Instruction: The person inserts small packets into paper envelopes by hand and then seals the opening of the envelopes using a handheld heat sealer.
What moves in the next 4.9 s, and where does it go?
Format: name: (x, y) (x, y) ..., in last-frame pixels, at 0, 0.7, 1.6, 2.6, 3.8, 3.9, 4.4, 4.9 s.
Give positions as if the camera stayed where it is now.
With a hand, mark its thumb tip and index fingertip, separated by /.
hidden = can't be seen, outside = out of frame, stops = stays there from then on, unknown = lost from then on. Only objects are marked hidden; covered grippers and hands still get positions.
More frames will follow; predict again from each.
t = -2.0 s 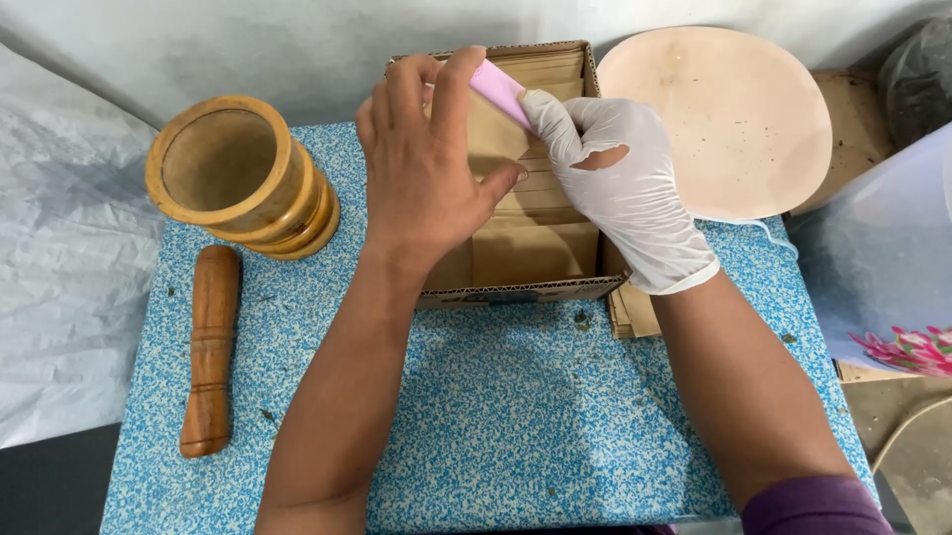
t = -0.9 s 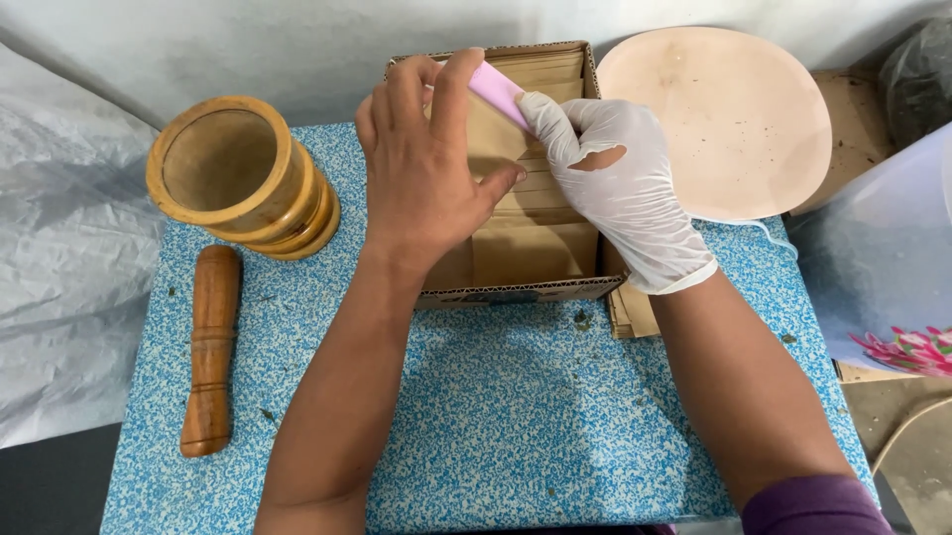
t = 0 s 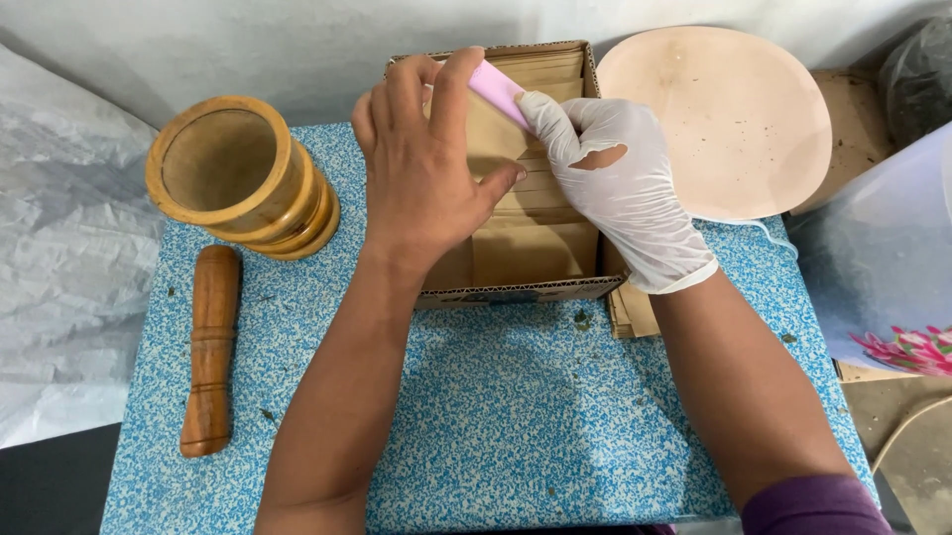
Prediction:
pink handheld heat sealer: (519, 104) (518, 104) (528, 90) (536, 107) (779, 261) (773, 263) (774, 270) (775, 279)
brown paper envelope: (488, 131) (487, 132) (476, 156) (476, 174) (473, 177) (473, 177) (473, 177) (467, 183)
left hand: (517, 170)/(474, 57) (517, 172)/(474, 59) (501, 211)/(466, 87) (492, 221)/(457, 77) (733, 231)/(766, 204) (734, 239)/(763, 207) (690, 210)/(720, 166) (481, 199)/(450, 93)
right hand: (528, 94)/(548, 162) (529, 96)/(546, 163) (540, 89)/(546, 127) (539, 104)/(564, 150) (745, 289)/(797, 290) (740, 296)/(791, 295) (717, 249)/(761, 244) (511, 157)/(514, 120)

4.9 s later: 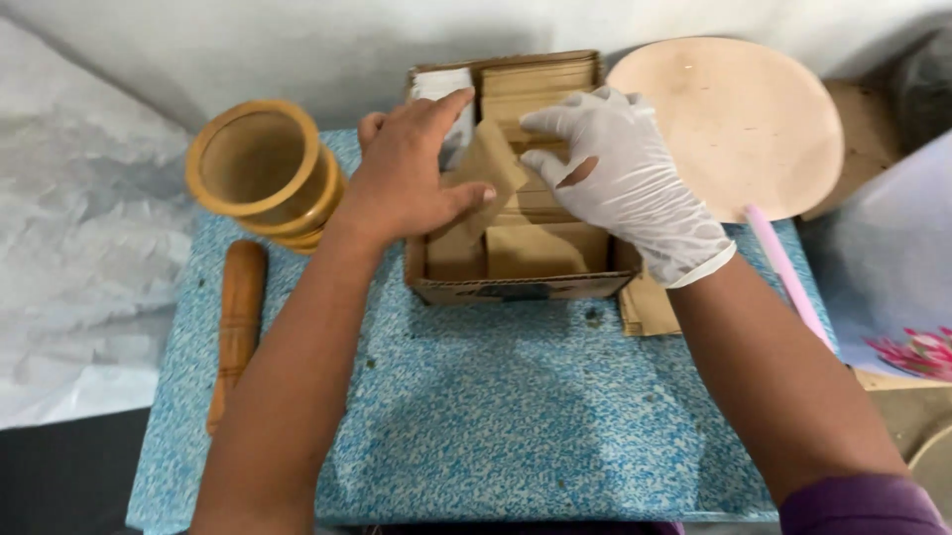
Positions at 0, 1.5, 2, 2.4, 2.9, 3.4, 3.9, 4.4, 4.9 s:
brown paper envelope: (483, 178) (536, 229) (533, 244) (531, 240) (531, 234) (538, 231) (533, 202) (532, 211) (533, 218)
stack of brown paper envelopes: (535, 208) (535, 208) (537, 178) (533, 183) (528, 178) (534, 175) (532, 160) stops
left hand: (497, 191)/(469, 92) (521, 198)/(519, 194) (491, 243)/(507, 196) (509, 237)/(496, 193) (523, 243)/(484, 155) (495, 238)/(515, 144) (490, 189)/(500, 139) (520, 236)/(510, 135) (525, 238)/(486, 122)
right hand: (526, 152)/(529, 118) (568, 227)/(561, 173) (579, 256)/(578, 214) (574, 232)/(576, 200) (560, 231)/(588, 157) (568, 226)/(559, 146) (564, 193)/(552, 128) (570, 214)/(554, 124) (575, 223)/(565, 136)

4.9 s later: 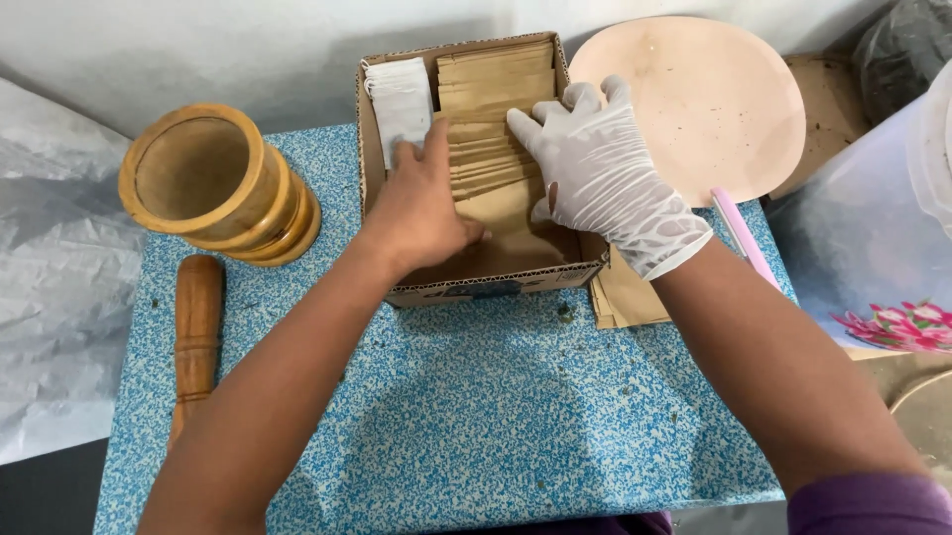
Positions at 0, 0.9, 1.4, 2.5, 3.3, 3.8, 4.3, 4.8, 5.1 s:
stack of brown paper envelopes: (494, 158) (494, 149) (501, 153) (501, 154) (497, 156) (496, 153) (501, 140) stops
left hand: (493, 237)/(443, 116) (496, 137)/(424, 147) (468, 90)/(463, 93) (431, 99)/(457, 84) (440, 99)/(428, 88) (401, 95)/(412, 80) (422, 94)/(409, 73) (401, 120)/(396, 81) (397, 87)/(395, 95)
right hand: (545, 216)/(529, 126) (545, 205)/(525, 110) (533, 231)/(517, 102) (540, 231)/(519, 100) (525, 226)/(508, 104) (517, 218)/(496, 107) (440, 157)/(429, 90) (451, 96)/(433, 63) (477, 99)/(444, 83)

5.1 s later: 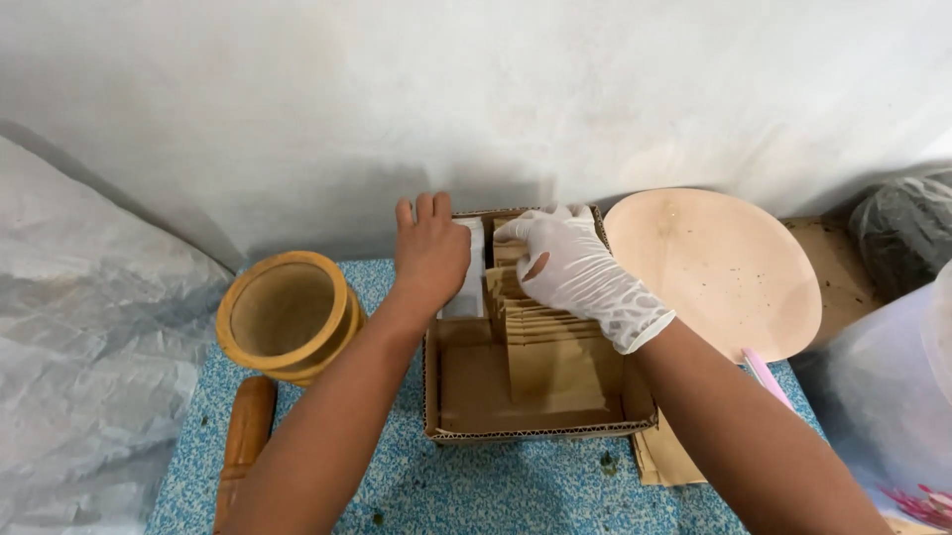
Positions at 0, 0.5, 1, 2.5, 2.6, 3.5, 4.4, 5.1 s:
pink handheld heat sealer: (771, 383) (771, 383) (771, 383) (771, 383) (771, 383) (771, 383) (742, 417) (749, 376)
white tea bag with string: hidden (466, 256) (467, 245) (551, 372) (551, 369) (576, 371) (561, 373) (561, 373)
left hand: (453, 243)/(450, 249) (440, 239)/(441, 247) (446, 226)/(455, 225) (546, 375)/(549, 342) (545, 369)/(542, 337) (596, 348)/(600, 341) (797, 418)/(799, 383) (772, 392)/(813, 358)
right hand: (524, 263)/(497, 248) (501, 262)/(488, 239) (489, 263)/(482, 211) (582, 362)/(562, 329) (579, 356)/(568, 324) (623, 371)/(621, 339) (781, 438)/(792, 414) (799, 430)/(807, 376)

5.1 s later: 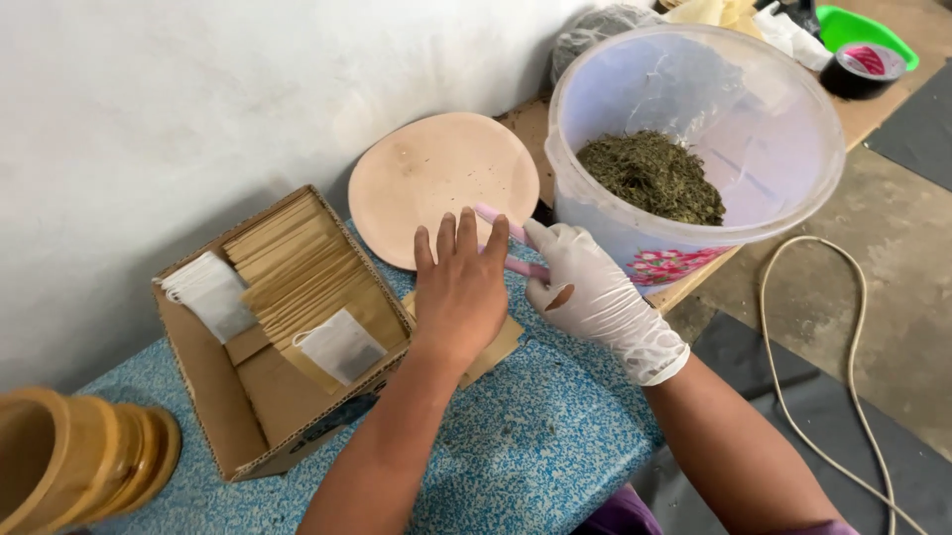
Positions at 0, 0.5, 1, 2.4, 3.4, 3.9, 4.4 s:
pink handheld heat sealer: (524, 253) (364, 257) (312, 274) (331, 277) (323, 276) (322, 301) (338, 273)
white tea bag with string: (341, 346) (341, 346) (341, 346) (334, 350) (295, 357) (286, 360) (307, 312)
left hand: (479, 265)/(501, 221) (292, 328)/(266, 253) (309, 357)/(282, 344) (294, 333)/(293, 341) (256, 323)/(258, 326) (230, 330)/(229, 328) (286, 373)/(247, 338)
right hand: (539, 277)/(526, 233) (376, 291)/(349, 230) (332, 290)/(304, 252) (343, 297)/(312, 252) (340, 299)/(306, 254) (340, 309)/(312, 282) (351, 285)/(337, 260)

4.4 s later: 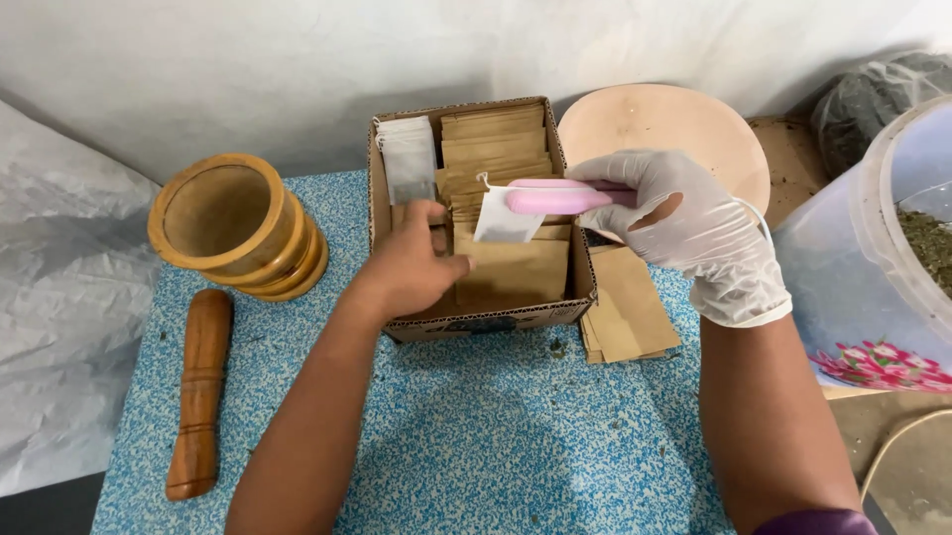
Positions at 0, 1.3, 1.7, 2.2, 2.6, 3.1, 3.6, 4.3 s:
pink handheld heat sealer: (574, 196) (578, 187) (570, 192) (555, 188) (534, 202) (527, 211) stops
white tea bag with string: (507, 217) (503, 214) (503, 213) (494, 213) (491, 225) (486, 240) stops
left hand: (467, 261)/(437, 212) (480, 267)/(445, 212) (484, 228)/(466, 204) (472, 211)/(463, 212) (463, 218)/(454, 218) (464, 229)/(458, 228) (468, 226)/(459, 224) (474, 238)/(457, 182)
right hand: (576, 214)/(570, 183) (575, 208)/(571, 173) (575, 209)/(566, 175) (560, 209)/(552, 171) (537, 218)/(530, 180) (526, 228)/(517, 190) (527, 224)/(521, 186) (535, 195)/(516, 190)

